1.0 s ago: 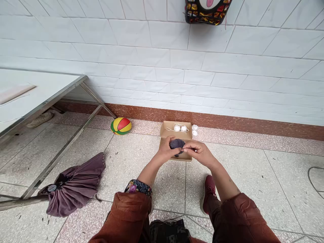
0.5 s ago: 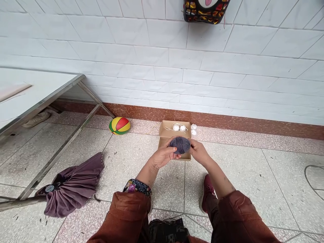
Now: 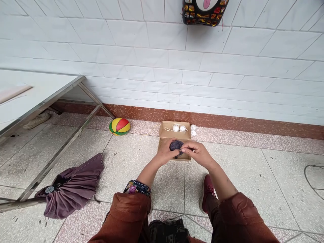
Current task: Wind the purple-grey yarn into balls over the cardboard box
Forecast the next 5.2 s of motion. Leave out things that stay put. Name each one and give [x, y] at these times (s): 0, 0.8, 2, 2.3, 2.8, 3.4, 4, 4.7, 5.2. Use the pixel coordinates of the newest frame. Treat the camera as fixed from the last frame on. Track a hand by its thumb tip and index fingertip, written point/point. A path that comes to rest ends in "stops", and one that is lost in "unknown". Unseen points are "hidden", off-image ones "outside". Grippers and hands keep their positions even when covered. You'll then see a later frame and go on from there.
large purple-grey yarn ball: [176, 146] [174, 142] [186, 153] [181, 143] [176, 146] [173, 136] [179, 145] [185, 155] [174, 139]
left hand: [180, 151]/[178, 140] [177, 143]/[175, 135] [183, 151]/[187, 139] [177, 145]/[182, 136] [180, 149]/[178, 137] [171, 139]/[175, 132] [175, 145]/[180, 136] [182, 154]/[186, 140] [176, 142]/[175, 135]
right hand: [182, 149]/[181, 151] [181, 150]/[180, 152] [188, 141]/[187, 144] [187, 143]/[185, 145] [184, 146]/[183, 148] [185, 145]/[182, 146] [186, 142]/[184, 145] [187, 142]/[187, 145] [183, 148]/[181, 150]

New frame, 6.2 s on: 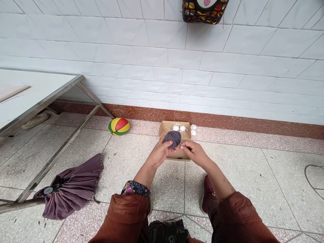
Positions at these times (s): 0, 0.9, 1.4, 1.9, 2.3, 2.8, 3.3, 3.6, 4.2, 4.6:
large purple-grey yarn ball: [173, 140] [177, 141] [179, 150] [175, 141] [174, 141] [181, 150] [173, 136] [177, 143] [178, 144] [173, 138]
left hand: [173, 142]/[173, 135] [175, 147]/[178, 136] [182, 152]/[180, 137] [172, 145]/[177, 135] [176, 141]/[174, 134] [176, 150]/[185, 139] [172, 138]/[173, 133] [181, 147]/[179, 137] [171, 144]/[179, 141] [171, 140]/[173, 135]
right hand: [181, 147]/[179, 150] [185, 143]/[184, 148] [186, 144]/[184, 146] [185, 143]/[183, 146] [179, 153]/[178, 155] [188, 140]/[187, 144] [181, 149]/[179, 150] [183, 147]/[181, 150] [185, 144]/[183, 145] [180, 152]/[178, 153]

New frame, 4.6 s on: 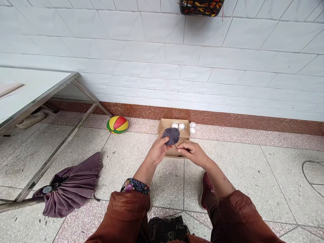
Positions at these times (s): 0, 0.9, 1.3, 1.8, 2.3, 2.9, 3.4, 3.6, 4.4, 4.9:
large purple-grey yarn ball: [171, 136] [177, 140] [173, 139] [181, 147] [172, 138] [181, 152] [172, 138] [171, 138] [171, 136] [176, 145]
small purple-grey yarn clump: [184, 156] [184, 156] [184, 156] [184, 156] [179, 153] [179, 154] [179, 155] [180, 157] [186, 159] [178, 165]
left hand: [170, 138]/[171, 134] [176, 146]/[178, 133] [177, 141]/[173, 133] [176, 151]/[184, 138] [173, 140]/[172, 131] [178, 156]/[183, 138] [170, 140]/[172, 131] [172, 139]/[172, 132] [166, 139]/[171, 128] [176, 148]/[178, 135]
right hand: [178, 150]/[176, 151] [186, 142]/[185, 146] [178, 151]/[176, 151] [188, 137]/[186, 141] [179, 150]/[178, 152] [184, 140]/[182, 143] [180, 146]/[177, 149] [178, 152]/[177, 154] [183, 140]/[180, 143] [184, 141]/[182, 143]

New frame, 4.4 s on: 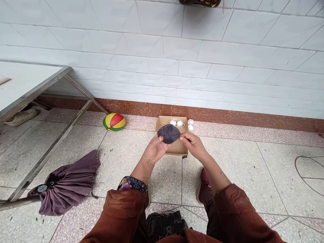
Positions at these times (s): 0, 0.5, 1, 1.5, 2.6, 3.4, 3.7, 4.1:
large purple-grey yarn ball: [169, 134] [174, 143] [169, 135] [174, 144] [172, 139] [167, 134] [177, 149] [174, 140]
small purple-grey yarn clump: [185, 157] [175, 163] [174, 160] [172, 166] [175, 162] [179, 161] [182, 165] [179, 178]
left hand: [164, 136]/[169, 126] [174, 145]/[176, 132] [164, 137]/[170, 128] [175, 147]/[175, 129] [175, 144]/[172, 129] [169, 137]/[167, 127] [178, 155]/[179, 133] [172, 145]/[176, 131]
right hand: [181, 138]/[178, 140] [182, 138]/[180, 140] [179, 140]/[178, 143] [184, 140]/[181, 142] [180, 145]/[179, 147] [175, 149]/[175, 151] [186, 137]/[184, 139] [182, 139]/[179, 142]

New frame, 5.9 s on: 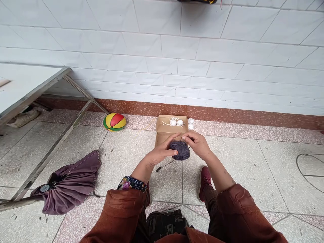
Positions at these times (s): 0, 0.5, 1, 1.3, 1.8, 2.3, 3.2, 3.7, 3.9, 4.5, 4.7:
large purple-grey yarn ball: [179, 150] [169, 137] [179, 149] [174, 139] [170, 136] [179, 144] [178, 143] [177, 142] [172, 137] [182, 151] [178, 147]
small purple-grey yarn clump: [158, 169] [158, 168] [163, 168] [170, 167] [184, 167] [188, 154] [184, 156] [182, 158] [179, 161] [186, 168] [188, 165]
left hand: [178, 152]/[181, 135] [170, 135]/[171, 131] [176, 145]/[182, 135] [171, 142]/[176, 130] [174, 139]/[171, 132] [175, 148]/[179, 133] unknown
right hand: [183, 137]/[181, 140] [178, 144]/[176, 146] [183, 138]/[180, 139] [183, 138]/[180, 140] [180, 144]/[177, 145] [185, 136]/[184, 139] [177, 147]/[176, 149] [185, 136]/[183, 139] [181, 141]/[179, 144] [185, 136]/[183, 138] [184, 137]/[183, 140]

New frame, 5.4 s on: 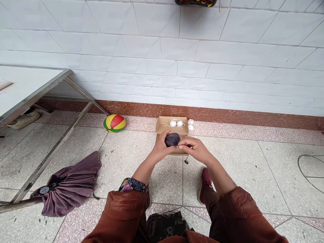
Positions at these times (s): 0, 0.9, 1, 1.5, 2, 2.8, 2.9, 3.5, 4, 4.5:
large purple-grey yarn ball: [173, 140] [170, 137] [169, 136] [180, 150] [172, 137] [180, 154] [177, 147] [170, 137] [173, 141] [165, 131]
small purple-grey yarn clump: [186, 161] [191, 157] [191, 160] hidden hidden hidden [188, 152] [174, 149] [177, 146] [179, 144]
left hand: [176, 147]/[173, 131] [171, 140]/[170, 130] [172, 139]/[170, 130] [180, 160]/[181, 134] [172, 142]/[172, 130] [178, 155]/[183, 137] [172, 147]/[182, 136] [167, 138]/[171, 130] [167, 141]/[175, 133] [158, 131]/[167, 125]
right hand: [179, 146]/[177, 149] [181, 142]/[180, 144] [179, 147]/[177, 149] [186, 138]/[184, 139] [182, 141]/[180, 144] [183, 141]/[182, 144] [184, 141]/[183, 144] [180, 147]/[181, 148] [177, 150]/[177, 137] [177, 151]/[175, 145]

